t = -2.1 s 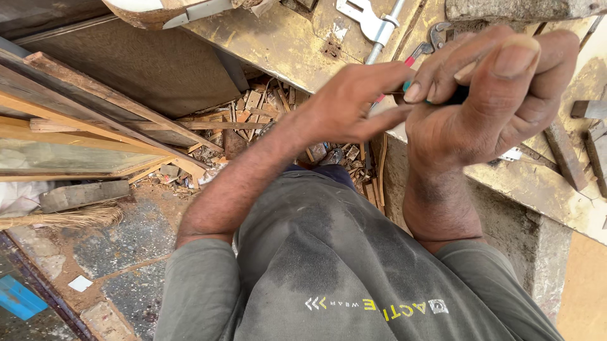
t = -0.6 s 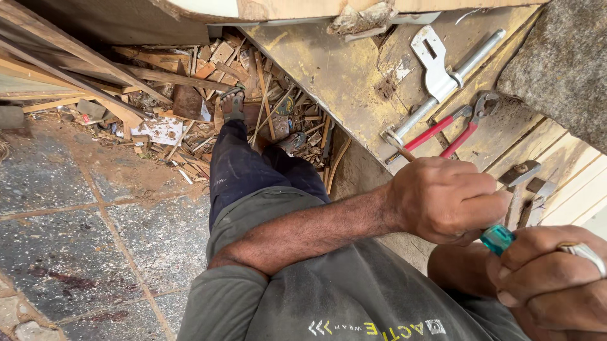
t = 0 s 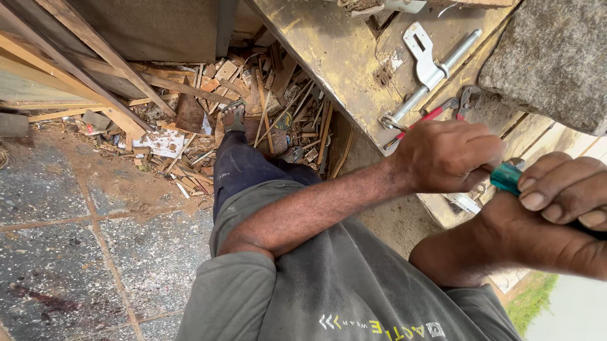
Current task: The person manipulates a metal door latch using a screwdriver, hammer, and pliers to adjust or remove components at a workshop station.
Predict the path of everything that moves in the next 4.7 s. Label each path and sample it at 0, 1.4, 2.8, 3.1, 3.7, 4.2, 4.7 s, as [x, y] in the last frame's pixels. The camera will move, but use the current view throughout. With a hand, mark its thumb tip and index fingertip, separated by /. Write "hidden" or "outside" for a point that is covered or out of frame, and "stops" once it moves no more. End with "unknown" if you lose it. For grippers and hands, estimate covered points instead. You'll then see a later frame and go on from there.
screwdriver with teal handle: [499, 174] [529, 210] [496, 172] [503, 179] [508, 188] [508, 171] [516, 183]
left hand: [504, 158]/[486, 153] [399, 128]/[396, 106] [463, 168]/[476, 147] [536, 180]/[514, 159] [516, 153]/[511, 140] [522, 161]/[507, 148] [522, 162]/[500, 157]
right hand: outside/[579, 223] outside/[578, 270] outside/[578, 213] outside/[568, 215] [604, 210]/[572, 215] [579, 197]/[558, 210] [582, 204]/[573, 212]

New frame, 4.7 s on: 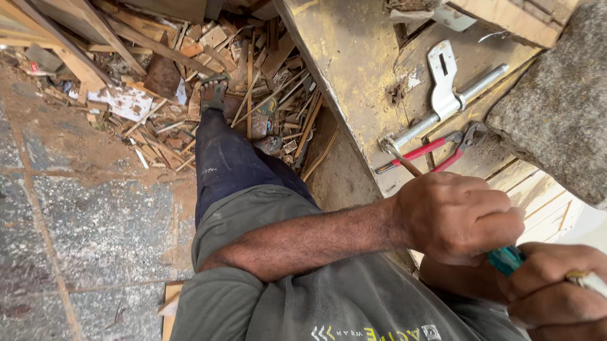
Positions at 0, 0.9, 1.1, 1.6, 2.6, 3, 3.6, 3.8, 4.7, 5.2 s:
screwdriver with teal handle: [499, 254] [507, 226] [509, 230] [510, 216] [511, 189] [525, 186] [511, 192] [501, 188] [531, 194] [514, 156]
left hand: [516, 239]/[493, 226] [517, 214]/[493, 207] [533, 234]/[498, 210] [532, 212]/[501, 189] [515, 179]/[496, 163] [515, 169]/[497, 163] [515, 158]/[487, 163] [502, 148]/[486, 158] [488, 136]/[466, 125] [461, 113]/[441, 98]
right hand: [563, 295]/[547, 295] outside/[602, 279] [600, 282]/[590, 267] outside/[579, 272] [600, 220]/[569, 222] [603, 174]/[577, 204] [587, 195]/[556, 211] [571, 175]/[546, 193] outside outside

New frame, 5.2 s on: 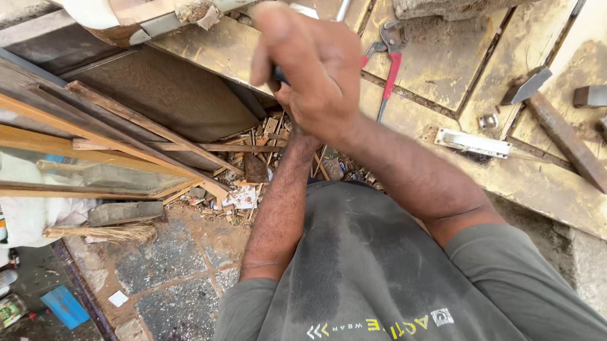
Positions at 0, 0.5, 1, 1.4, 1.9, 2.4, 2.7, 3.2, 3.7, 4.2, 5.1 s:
screwdriver with teal handle: [280, 75] [284, 92] [263, 79] [251, 63] [298, 60] [304, 65] [290, 58] [303, 72] [302, 60] [318, 61] [324, 68]
left hand: [320, 68]/[313, 69] [310, 59]/[297, 56] [317, 74]/[293, 63] [318, 62]/[285, 44] [314, 75]/[293, 61] [310, 76]/[307, 61] [307, 73]/[300, 65] [314, 75]/[300, 56] [310, 76]/[311, 58] [322, 81]/[317, 76] [325, 82]/[323, 74]
right hand: [248, 42]/[237, 68] [231, 70]/[255, 107] [226, 45]/[244, 97] [230, 18]/[238, 70] [259, 17]/[274, 71] [286, 16]/[278, 53] [283, 4]/[270, 41] [292, 20]/[270, 64] [298, 11]/[275, 46] [289, 7]/[290, 67] [307, 24]/[293, 52]

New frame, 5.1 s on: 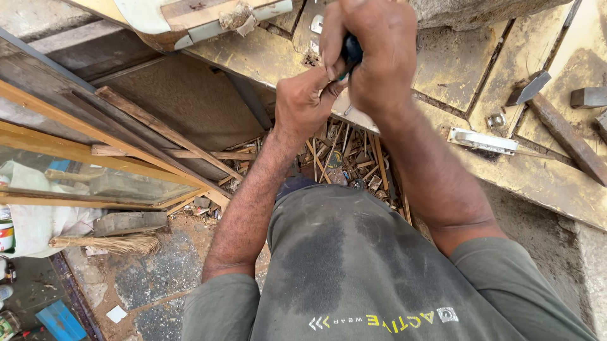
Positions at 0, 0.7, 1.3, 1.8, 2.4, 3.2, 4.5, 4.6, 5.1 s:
screwdriver with teal handle: [348, 61] [338, 57] [346, 61] [338, 57] [357, 50] [350, 57] [352, 53] [351, 54] [362, 50]
left hand: [344, 78]/[343, 70] [339, 78]/[330, 75] [346, 79]/[335, 75] [341, 80]/[329, 75] [350, 79]/[335, 71] [344, 77]/[340, 70] stops
right hand: [345, 13]/[325, 42] [341, 1]/[312, 46] [361, 5]/[326, 41] [340, 2]/[324, 58] outside/[344, 55] [346, 8]/[328, 36] [348, 18]/[354, 15] [345, 19]/[353, 15] [350, 25]/[361, 11]

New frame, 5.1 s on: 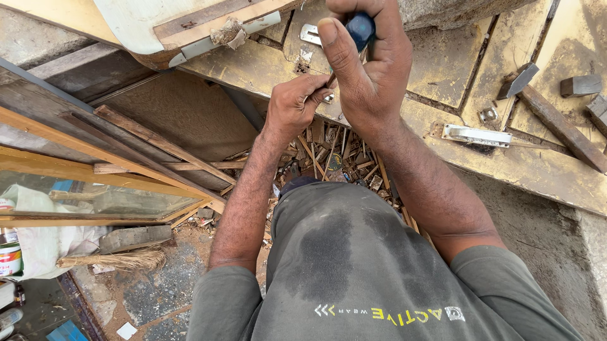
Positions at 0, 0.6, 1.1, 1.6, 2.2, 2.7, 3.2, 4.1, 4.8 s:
screwdriver with teal handle: [345, 55] [346, 66] [325, 48] [367, 55] [354, 66] [350, 79] [357, 98] [374, 105] [381, 110]
left hand: [328, 90]/[331, 78] [334, 92]/[332, 79] [322, 98]/[316, 80] [321, 105]/[326, 90] [332, 98]/[334, 88] [332, 99]/[334, 87] [341, 107]/[338, 91] [382, 84]/[375, 104] [376, 84]/[370, 108]
right hand: [328, 34]/[338, 20] [328, 31]/[319, 43] [294, 51]/[297, 44] [346, 47]/[337, 34] [346, 54]/[351, 37] [361, 75]/[357, 53] [381, 60]/[356, 87] [411, 90]/[402, 101] [452, 97]/[422, 107]

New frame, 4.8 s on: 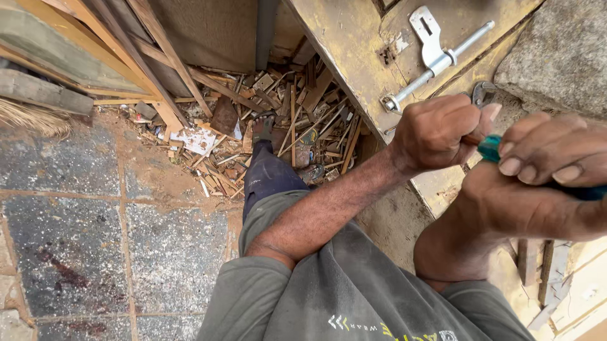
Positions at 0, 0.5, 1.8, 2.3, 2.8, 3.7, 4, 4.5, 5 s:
screwdriver with teal handle: [488, 148] [487, 140] [405, 73] [428, 72] [413, 39] [464, 69] [489, 84] [475, 62] [460, 74]
left hand: [494, 115]/[457, 134] [481, 104]/[450, 124] [396, 76]/[397, 64] [425, 74]/[430, 69] [406, 66]/[395, 70] [445, 78]/[441, 79] [446, 72]/[446, 63] [449, 65]/[433, 80] [436, 61]/[421, 77]
right hand: outside/[558, 179] outside/[567, 182] [479, 45]/[440, 80] [459, 46]/[439, 56] unknown

